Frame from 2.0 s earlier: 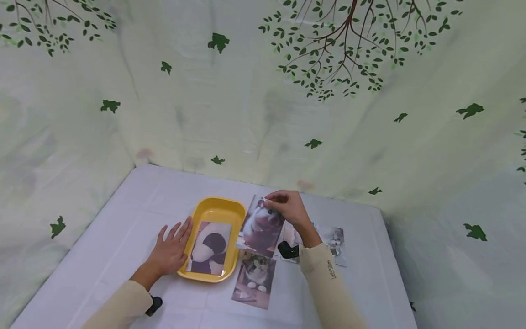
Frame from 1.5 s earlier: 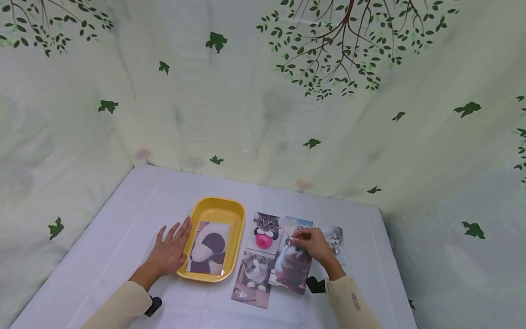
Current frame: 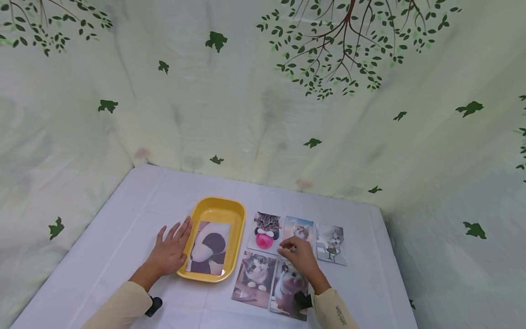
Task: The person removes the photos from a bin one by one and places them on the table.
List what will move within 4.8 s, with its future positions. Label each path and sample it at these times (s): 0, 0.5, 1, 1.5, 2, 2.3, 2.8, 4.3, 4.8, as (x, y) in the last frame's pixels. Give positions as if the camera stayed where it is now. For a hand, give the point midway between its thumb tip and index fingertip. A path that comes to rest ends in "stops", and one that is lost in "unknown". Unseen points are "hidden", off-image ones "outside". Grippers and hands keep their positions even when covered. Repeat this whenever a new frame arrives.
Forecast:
black and white panda photo: (209, 248) (209, 248) (209, 248) (209, 248) (207, 252) (207, 252) (207, 251) (208, 247) (225, 227)
right hand: (272, 246) (230, 222) (203, 221) (205, 222) (202, 226) (202, 227) (202, 226) (199, 223) (222, 202)

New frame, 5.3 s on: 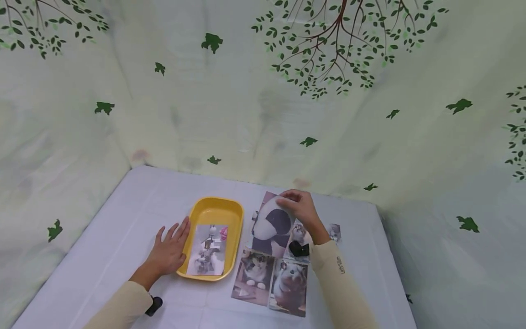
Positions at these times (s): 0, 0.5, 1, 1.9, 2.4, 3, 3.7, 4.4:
black and white panda photo: (272, 225) (320, 260) (333, 286) (327, 292) stops
right hand: (271, 199) (314, 233) (322, 260) (315, 265) (315, 260) (237, 221) (201, 220) (200, 227)

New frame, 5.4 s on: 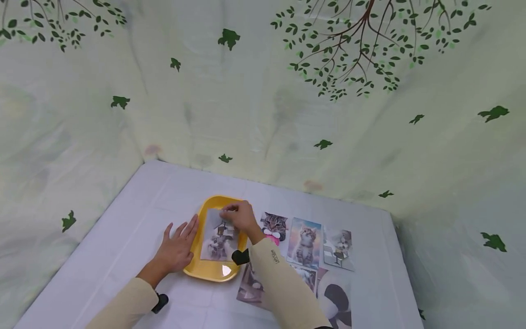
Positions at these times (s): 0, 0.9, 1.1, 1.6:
pale kitten and cartoon figure photo: (220, 235) (305, 218) (331, 233) (377, 283)
right hand: (214, 212) (309, 194) (336, 209) (375, 256)

